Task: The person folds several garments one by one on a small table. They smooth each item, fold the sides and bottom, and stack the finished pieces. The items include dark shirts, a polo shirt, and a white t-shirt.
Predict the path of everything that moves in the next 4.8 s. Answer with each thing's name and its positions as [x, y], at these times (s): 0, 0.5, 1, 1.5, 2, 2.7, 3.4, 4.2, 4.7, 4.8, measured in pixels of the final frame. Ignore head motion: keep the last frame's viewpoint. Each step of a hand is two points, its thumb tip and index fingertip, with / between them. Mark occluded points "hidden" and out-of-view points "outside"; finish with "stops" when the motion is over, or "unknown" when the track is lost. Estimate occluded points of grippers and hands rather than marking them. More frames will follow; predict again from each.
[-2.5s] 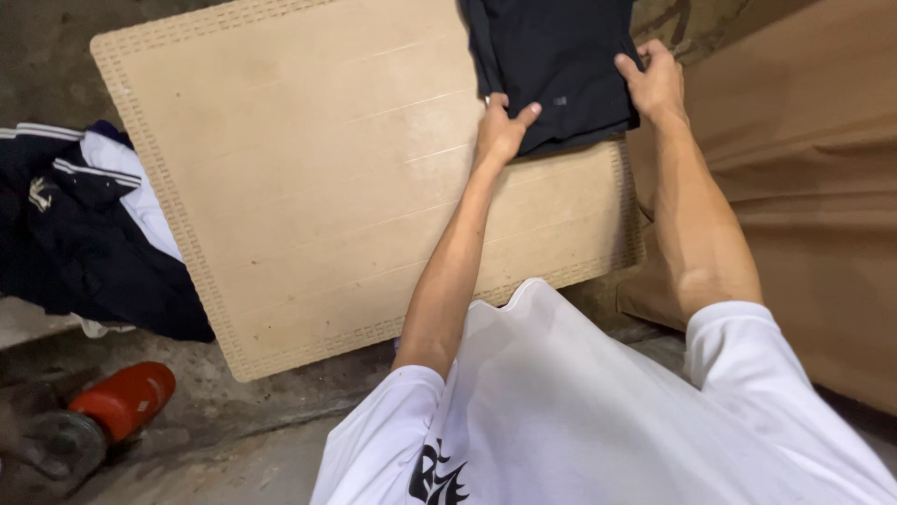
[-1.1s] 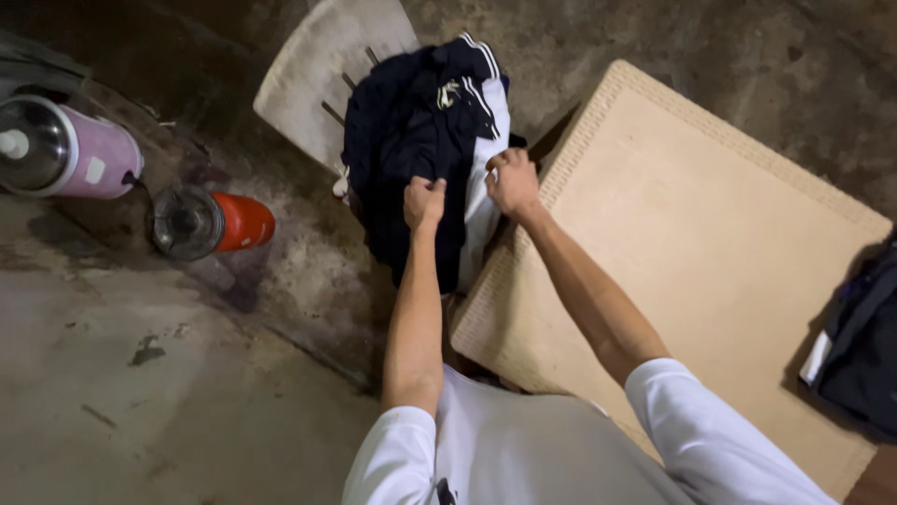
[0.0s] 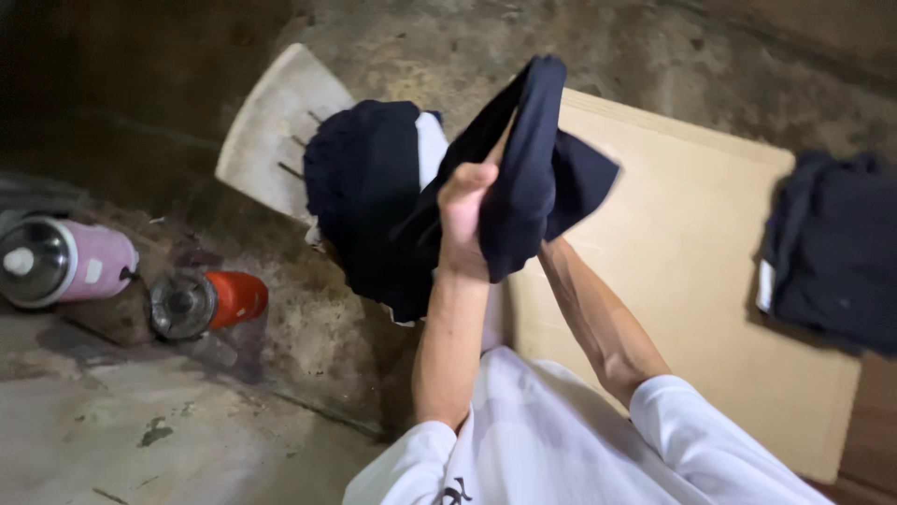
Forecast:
navy polo shirt with striped collar: [516, 175] outside [698, 252] [707, 256] [740, 299] [735, 318] [696, 290] [701, 251] [671, 254] [675, 259]
left hand: [487, 171]/[538, 127] [631, 439]/[698, 307] [565, 182]/[543, 175] [543, 260]/[533, 258] [531, 345]/[524, 340] [555, 247]/[536, 236] [564, 208]/[563, 203] [544, 158]/[521, 136] [539, 238]/[520, 231] [539, 222]/[520, 216]
right hand: [508, 161]/[491, 159] [874, 150]/outside [782, 120]/[799, 95] [714, 297]/[709, 292] [730, 399]/[715, 377] [747, 290]/[754, 281] [745, 239]/[765, 246] [770, 221]/[802, 214] [704, 277]/[724, 286] [718, 268]/[724, 279]

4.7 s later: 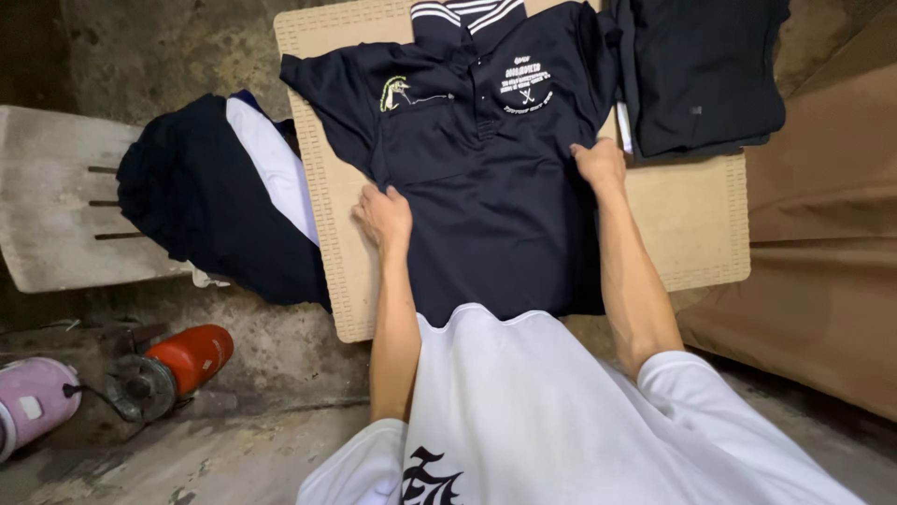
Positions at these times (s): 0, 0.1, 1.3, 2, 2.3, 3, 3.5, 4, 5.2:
navy polo shirt with striped collar: [484, 161] [484, 163] [428, 66] [481, 118] [485, 79] [480, 182] [476, 191] [479, 196] [536, 181]
left hand: [392, 189]/[374, 190] [386, 172]/[368, 174] [83, 47]/outside [153, 48]/outside [234, 163]/[181, 132] [355, 299]/[350, 288] [379, 271]/[351, 281] [374, 233]/[367, 218] [549, 184]/[539, 144]

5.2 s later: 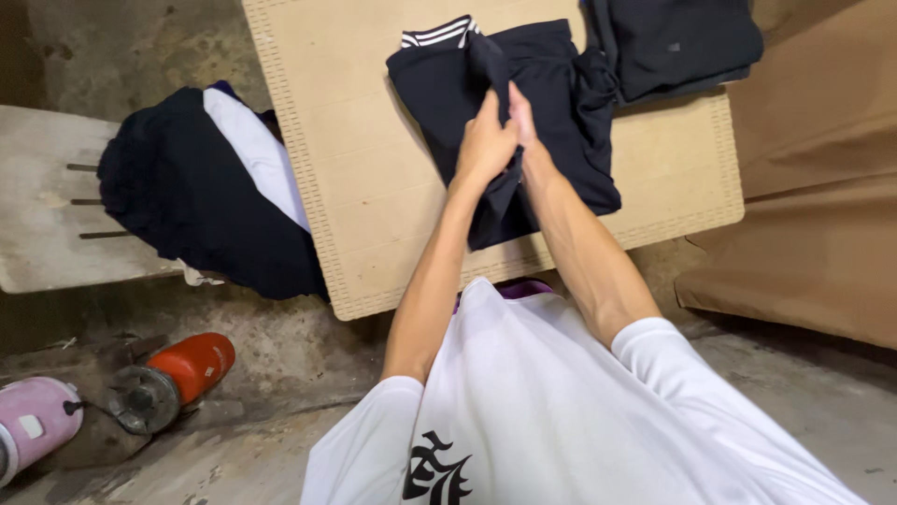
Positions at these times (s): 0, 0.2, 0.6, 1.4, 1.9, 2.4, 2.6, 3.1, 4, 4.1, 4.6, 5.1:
navy polo shirt with striped collar: [505, 129] [507, 122] [525, 115] [530, 128] [487, 142] [480, 134] [485, 150] [493, 152] [482, 154] [482, 152] [482, 153] [478, 161]
left hand: [513, 121]/[500, 84] [560, 106]/[546, 68] [615, 133]/[598, 79] [477, 127]/[460, 130] [428, 153]/[412, 159] [448, 194]/[430, 194] [451, 207]/[430, 207] [415, 116]/[393, 103] [403, 81]/[375, 94] [408, 106]/[379, 120] [432, 137]/[409, 134] [427, 145]/[411, 142]
right hand: [513, 81]/[488, 84] [552, 76]/[528, 72] [609, 69]/[582, 69] [618, 82]/[618, 73] [578, 102]/[595, 97] [551, 195]/[564, 191] [567, 208]/[576, 206] [535, 96]/[552, 105] [526, 68]/[533, 56] [514, 83]/[523, 61] [511, 122]/[551, 92] [524, 124]/[525, 122]

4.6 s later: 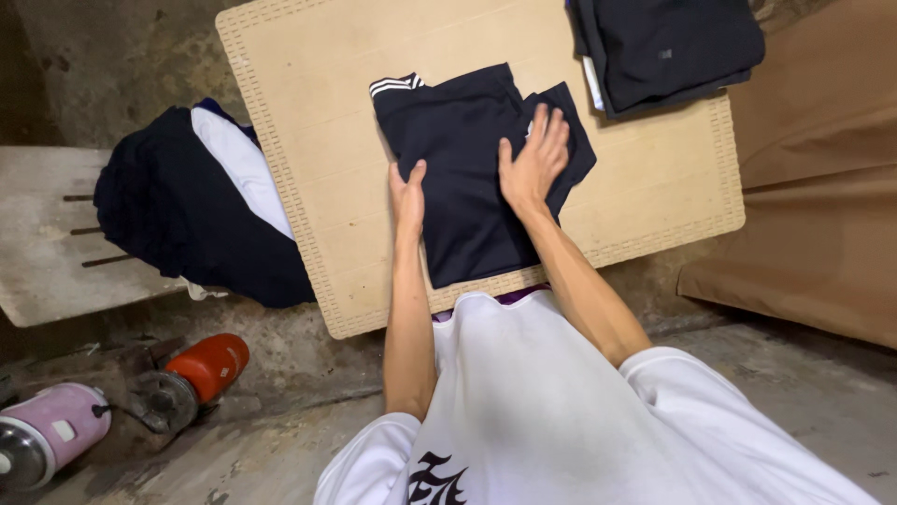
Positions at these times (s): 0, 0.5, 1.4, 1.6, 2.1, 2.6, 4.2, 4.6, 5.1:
navy polo shirt with striped collar: [474, 175] [471, 181] [484, 167] [500, 150] [652, 12] outside outside outside outside
left hand: [421, 162]/[398, 157] [416, 170]/[400, 164] [435, 147]/[423, 133] [445, 121]/[434, 101] outside outside outside outside outside
right hand: [501, 143]/[542, 109] [517, 140]/[518, 136] [532, 126]/[527, 118] [560, 102]/[551, 97] outside outside outside outside outside

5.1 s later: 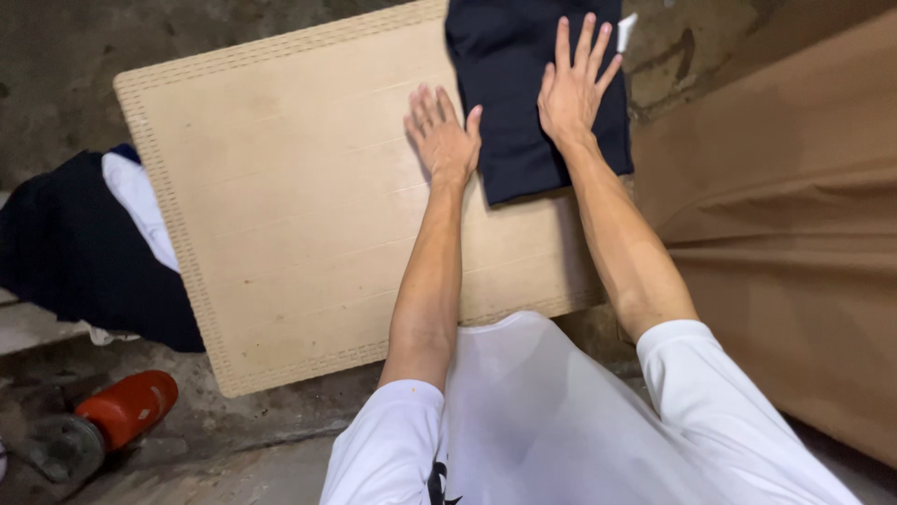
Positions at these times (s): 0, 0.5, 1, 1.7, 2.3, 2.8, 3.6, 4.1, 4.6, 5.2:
navy polo shirt with striped collar: [535, 91] [531, 65] stops
dark crew-neck t-shirt: [91, 255] [91, 255] [91, 255] [91, 255] [91, 255] [110, 265] [54, 285] [55, 265] [143, 266] [120, 252]
left hand: [474, 110]/[438, 85] [314, 161]/[284, 155] [185, 231]/[172, 237] [167, 264]/[151, 273] [190, 272]/[178, 277] [202, 267]/[192, 268] [130, 262]/[126, 270] [79, 274]/[84, 256] [63, 218]/[51, 206] outside
right hand: [548, 69]/[565, 20] [367, 124]/[357, 81] [220, 205]/[201, 174] [172, 240]/[167, 220] [173, 257]/[191, 244] [177, 257]/[193, 244] [182, 268]/[197, 257] [152, 234]/[167, 229] [181, 181]/[178, 175] [400, 123]/[407, 95]

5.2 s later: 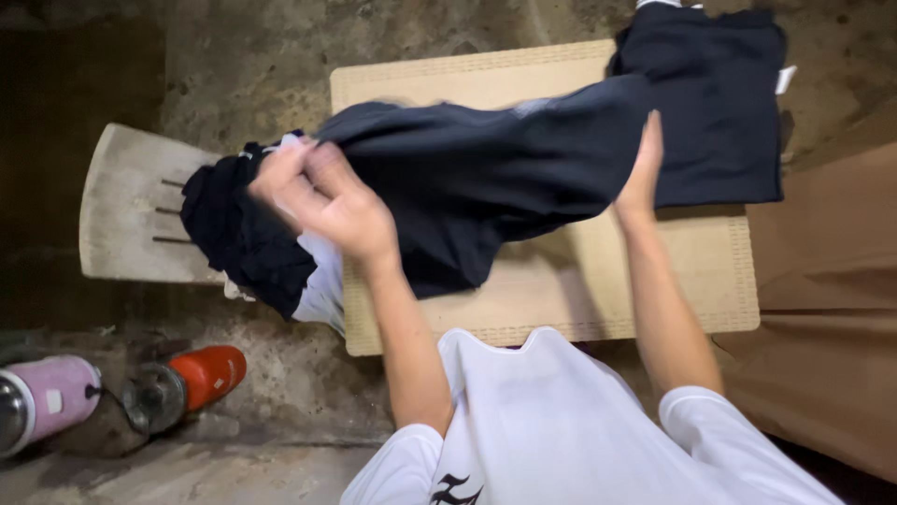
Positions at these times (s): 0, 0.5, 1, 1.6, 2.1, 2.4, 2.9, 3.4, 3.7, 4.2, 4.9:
dark crew-neck t-shirt: [462, 175] [542, 333] [485, 187] [478, 201] [486, 216] [487, 216] [474, 199] [472, 194] [493, 183] [492, 234] [476, 215]
left hand: [315, 154]/[309, 158] [75, 285]/[55, 300] [350, 78]/[303, 65] [415, 271]/[382, 266] [430, 314]/[423, 298] [381, 286]/[379, 270] [422, 262]/[412, 251] [375, 245]/[382, 241] [359, 196]/[381, 194] [417, 337]/[403, 342] [437, 232]/[405, 214]
right hand: [631, 132]/[638, 112] outside unknown

